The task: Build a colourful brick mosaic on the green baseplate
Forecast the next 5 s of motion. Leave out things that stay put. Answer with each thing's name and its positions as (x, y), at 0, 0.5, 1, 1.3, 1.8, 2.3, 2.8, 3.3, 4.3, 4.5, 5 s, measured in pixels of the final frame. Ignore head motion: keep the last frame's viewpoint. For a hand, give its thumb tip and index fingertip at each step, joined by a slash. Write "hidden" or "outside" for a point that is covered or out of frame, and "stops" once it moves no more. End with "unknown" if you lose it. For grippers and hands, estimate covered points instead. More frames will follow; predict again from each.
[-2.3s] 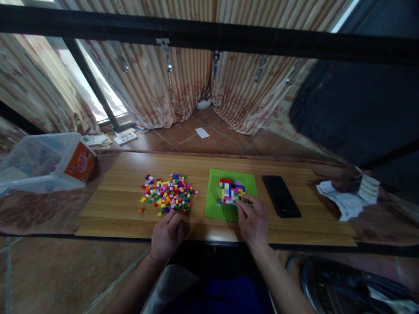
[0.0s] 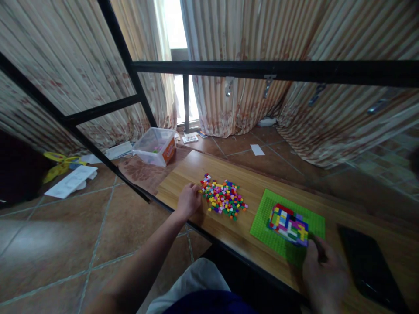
small yellow brick: hidden (246, 218) (285, 228) (288, 228) (287, 227) hidden hidden hidden hidden hidden hidden
left hand: (199, 193)/(202, 192) (243, 216)/(247, 218) (286, 229)/(285, 231) (290, 229)/(288, 232) (284, 227)/(286, 222) (284, 226)/(285, 219) (215, 212)/(219, 210) (209, 201)/(211, 197) (213, 201)/(212, 201) (221, 205)/(221, 206) (273, 228)/(275, 232)
right hand: (311, 243)/(313, 237) (316, 242)/(311, 235) (315, 242)/(308, 234) (314, 242)/(307, 234) (312, 242)/(304, 235) (309, 243)/(301, 234) (307, 245)/(303, 237) (306, 246)/(304, 238) (306, 246)/(303, 238) (306, 245)/(303, 238) (308, 243)/(301, 235)

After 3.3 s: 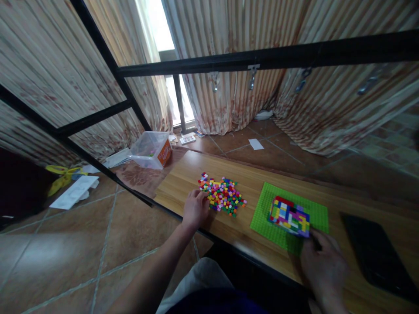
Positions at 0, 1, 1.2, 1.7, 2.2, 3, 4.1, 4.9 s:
left hand: (207, 200)/(209, 196) (211, 199)/(210, 200) (218, 203)/(218, 205) (272, 222)/(274, 226) (280, 217)/(282, 222) (281, 217)/(281, 221) (262, 218)/(265, 225) (214, 216)/(212, 208)

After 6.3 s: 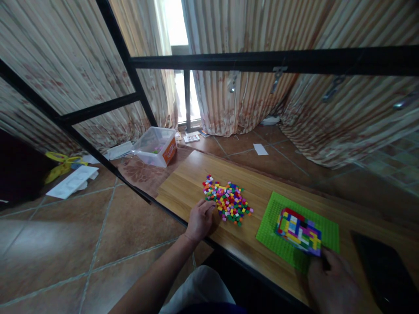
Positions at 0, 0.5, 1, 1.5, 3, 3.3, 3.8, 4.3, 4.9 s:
left hand: (214, 207)/(218, 206) (219, 209)/(223, 207) (211, 195)/(212, 193) (212, 196)/(215, 196) (214, 195)/(212, 200) (217, 195)/(219, 195) (223, 193)/(222, 198) (224, 199)/(222, 198) (227, 190)/(224, 198)

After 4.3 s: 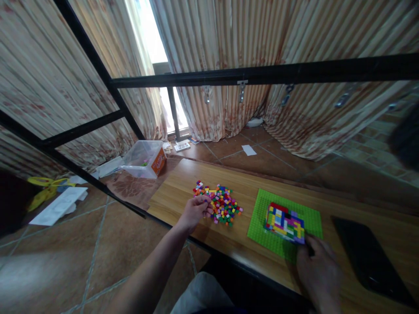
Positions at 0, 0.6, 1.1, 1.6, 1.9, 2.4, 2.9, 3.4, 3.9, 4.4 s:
green baseplate with brick mosaic: (285, 225) (285, 225) (285, 225) (285, 225) (285, 225) (285, 225) (285, 225) (285, 225) (287, 228) (294, 245)
small toy brick: hidden (211, 197) (254, 221) (271, 223) (269, 222) (270, 225) (272, 218) hidden hidden hidden
left hand: (213, 203)/(211, 203) (214, 194)/(213, 202) (257, 222)/(252, 220) (269, 225)/(275, 229) (269, 226)/(272, 228) (272, 228)/(269, 217) (274, 221)/(269, 213) (273, 220)/(269, 214) (260, 240)/(262, 230) (277, 258)/(273, 235)
right hand: (303, 244)/(301, 236) (303, 244)/(300, 234) (305, 242)/(298, 232) (306, 243)/(298, 232) (306, 243)/(298, 232) (306, 243)/(298, 232) (306, 243)/(298, 232) (307, 244)/(298, 232) (292, 218)/(288, 208) (297, 236)/(301, 226)

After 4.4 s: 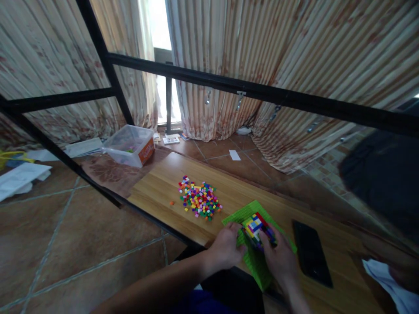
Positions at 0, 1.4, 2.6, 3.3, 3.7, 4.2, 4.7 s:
green baseplate with brick mosaic: (259, 240) (244, 229) stops
small yellow brick: hidden hidden hidden (209, 200) (214, 218) (208, 223) (191, 213)
left hand: (245, 250)/(245, 231) (232, 215)/(240, 208) (194, 189)/(198, 189) (213, 202)/(210, 199) (219, 221)/(215, 219) (211, 225)/(208, 234) (195, 212)/(193, 221)
right hand: (263, 232)/(267, 225) (248, 234)/(255, 224) (265, 254)/(268, 246) (250, 241)/(249, 235) (221, 217)/(216, 224) (212, 221)/(208, 228) (204, 200)/(203, 208)

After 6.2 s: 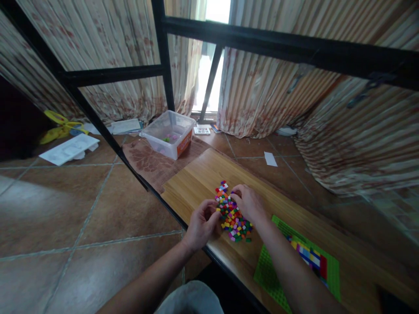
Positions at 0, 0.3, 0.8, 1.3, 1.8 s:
small yellow brick: (218, 210) (219, 208) (222, 240) (224, 224) (241, 244)
small pink brick: hidden (229, 204) (233, 239) (239, 216) hidden
left hand: (223, 213)/(220, 208) (223, 211)/(224, 215) (238, 241)/(230, 245) (228, 223)/(228, 221) (244, 245)/(240, 244)
right hand: (233, 194)/(232, 194) (233, 205)/(230, 200) (237, 238)/(231, 236) (241, 215)/(235, 213) (243, 247)/(236, 240)

